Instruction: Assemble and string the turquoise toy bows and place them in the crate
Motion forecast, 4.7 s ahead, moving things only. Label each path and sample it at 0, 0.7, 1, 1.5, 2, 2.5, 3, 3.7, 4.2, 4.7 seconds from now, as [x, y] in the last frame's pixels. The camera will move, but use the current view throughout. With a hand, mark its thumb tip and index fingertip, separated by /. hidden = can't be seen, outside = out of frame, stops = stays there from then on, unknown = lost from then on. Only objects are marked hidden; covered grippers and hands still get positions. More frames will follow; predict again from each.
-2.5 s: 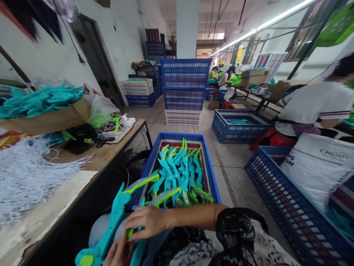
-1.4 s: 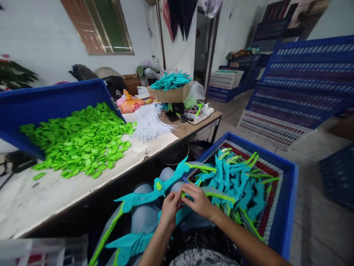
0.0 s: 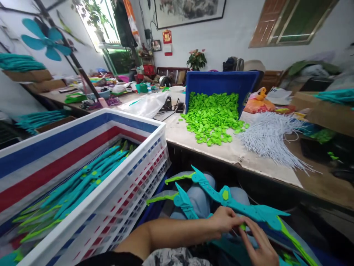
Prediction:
small lime-green plastic cap: [242, 227] [239, 217] stops
left hand: [248, 219]/[241, 225] [243, 209]/[236, 215] stops
right hand: [244, 236]/[240, 220] [237, 224]/[236, 213] [237, 224]/[234, 212] [236, 224]/[233, 214] [236, 223]/[235, 213] [237, 221]/[237, 210] [237, 222]/[237, 210] [237, 221]/[236, 208] [238, 223]/[234, 213] [237, 223]/[235, 212]

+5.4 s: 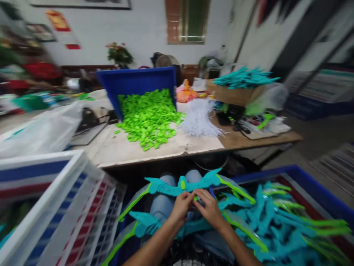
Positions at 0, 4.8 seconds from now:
right hand: [196, 200]/[193, 193] [194, 223]/[199, 210]

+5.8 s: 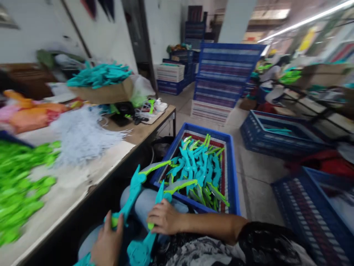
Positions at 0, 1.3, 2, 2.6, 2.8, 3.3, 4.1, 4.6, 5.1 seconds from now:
small lime-green plastic cap: [150, 225] [147, 230] [147, 230] [146, 232] [146, 232] [146, 232] [146, 230] stops
left hand: [118, 219]/[108, 213] [118, 220]/[106, 217] [119, 220]/[106, 218] [120, 220]/[106, 218] [119, 220]/[106, 218] [119, 222]/[106, 219] stops

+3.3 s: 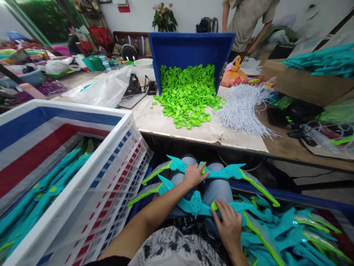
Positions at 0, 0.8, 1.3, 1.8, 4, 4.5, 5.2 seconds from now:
small lime-green plastic cap: [214, 205] [215, 205] [216, 205] [216, 204] [217, 204] [215, 205] [225, 207]
right hand: [213, 210]/[215, 201] [214, 208]/[214, 200] [215, 207]/[215, 199] [213, 206]/[216, 199] [212, 206]/[216, 200] [213, 206]/[216, 203] [223, 209]/[225, 200]

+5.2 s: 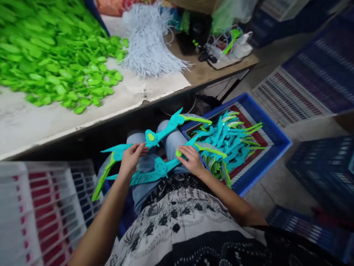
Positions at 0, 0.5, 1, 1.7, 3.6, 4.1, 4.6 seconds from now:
small lime-green plastic cap: [179, 153] [176, 152] [173, 157] [168, 159] hidden hidden [167, 158]
turquoise toy bow with green tips: [160, 168] [161, 167] [167, 160] [167, 160] [178, 146] [178, 146] [162, 157]
left hand: [146, 141]/[147, 143] [158, 161]/[158, 157] [167, 154]/[167, 156] [169, 156]/[167, 153] unknown
right hand: [178, 156]/[177, 148] [176, 157]/[174, 150] [173, 163]/[170, 155] [167, 163]/[165, 149] [175, 165]/[170, 158] [173, 167]/[168, 152] [171, 167]/[168, 152]

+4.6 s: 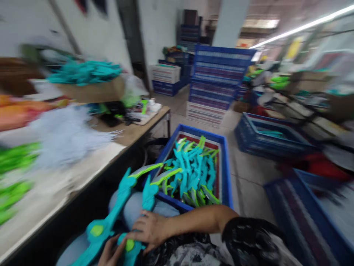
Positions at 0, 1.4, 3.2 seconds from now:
small lime-green plastic cap: [130, 245] [132, 248] [129, 253]
turquoise toy bow with green tips: [131, 247] [133, 250] [131, 255]
right hand: [142, 253]/[128, 236] [143, 249]/[126, 246] [141, 256]/[124, 247]

